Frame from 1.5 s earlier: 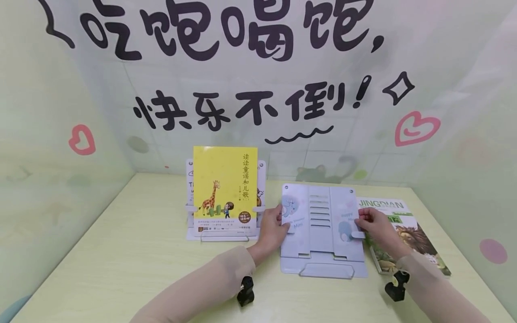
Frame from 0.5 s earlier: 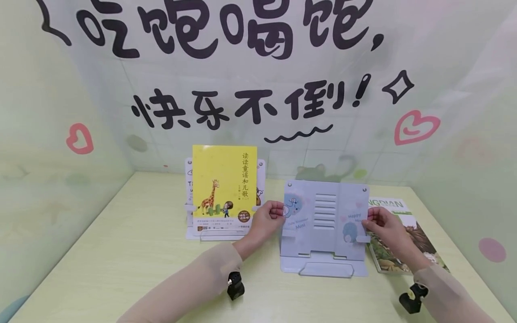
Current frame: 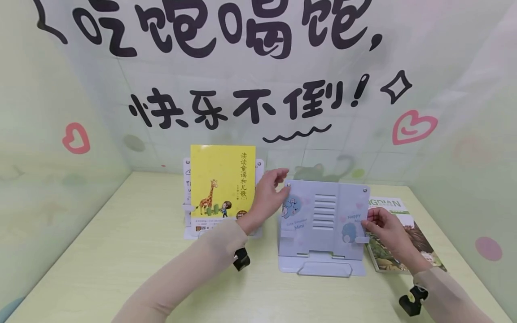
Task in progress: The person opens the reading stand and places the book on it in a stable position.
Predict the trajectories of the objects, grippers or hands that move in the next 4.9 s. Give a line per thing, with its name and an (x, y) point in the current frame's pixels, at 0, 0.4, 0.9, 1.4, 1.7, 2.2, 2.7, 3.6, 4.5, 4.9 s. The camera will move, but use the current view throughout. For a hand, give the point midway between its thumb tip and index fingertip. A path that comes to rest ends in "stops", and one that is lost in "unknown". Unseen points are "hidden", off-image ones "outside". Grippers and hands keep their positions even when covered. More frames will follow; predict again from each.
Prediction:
light blue reading stand: (324, 223) (324, 224) (323, 227) (321, 228) (320, 229) (320, 229) (320, 232) (315, 240) (307, 239) (303, 238)
left hand: (283, 179) (319, 180) (334, 189) (334, 192) (334, 193) (337, 195) (334, 202) (324, 216) (313, 213) (303, 204)
right hand: (357, 219) (358, 221) (359, 227) (359, 233) (360, 233) (366, 225) (355, 220) (349, 221) (359, 230) (366, 234)

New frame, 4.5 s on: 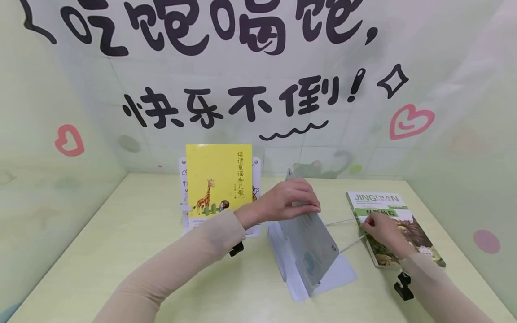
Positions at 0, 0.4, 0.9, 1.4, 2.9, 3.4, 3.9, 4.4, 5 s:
left hand: (310, 211) (300, 202) (301, 201) (309, 200) (322, 201) (326, 204) (329, 206) stops
right hand: (358, 227) (365, 231) (348, 245) (335, 247) (325, 250) (319, 249) stops

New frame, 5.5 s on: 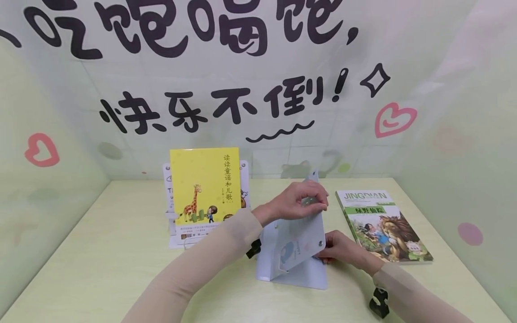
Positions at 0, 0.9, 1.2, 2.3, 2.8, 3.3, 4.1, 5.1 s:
light blue reading stand: (298, 233) (300, 235) (300, 234) (300, 229) (306, 218) (308, 210) (304, 200) (305, 199)
left hand: (317, 208) (319, 209) (319, 199) (293, 188) (285, 183) (270, 186) (262, 193) (263, 193)
right hand: (306, 252) (308, 253) (312, 255) (298, 256) (326, 244) (343, 215) (334, 189) (333, 185)

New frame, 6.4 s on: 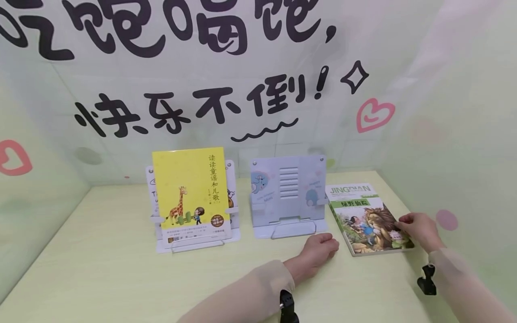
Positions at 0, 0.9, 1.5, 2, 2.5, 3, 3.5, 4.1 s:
green and white book with lion cover: (367, 217) (366, 219) (375, 220) (372, 207) (330, 179) (301, 154) (295, 158) (293, 163)
left hand: (328, 239) (345, 238) (348, 245) (333, 237) (291, 204) (262, 179) (255, 179) (254, 183)
right hand: (391, 222) (389, 233) (389, 235) (388, 219) (351, 187) (321, 164) (313, 169) (311, 172)

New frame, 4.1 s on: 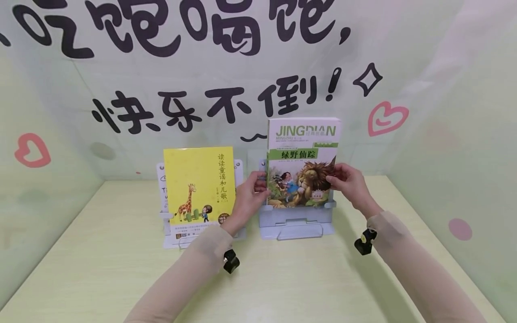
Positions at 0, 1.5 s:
green and white book with lion cover: (302, 164) (296, 187)
left hand: (262, 183) (259, 195)
right hand: (320, 174) (318, 195)

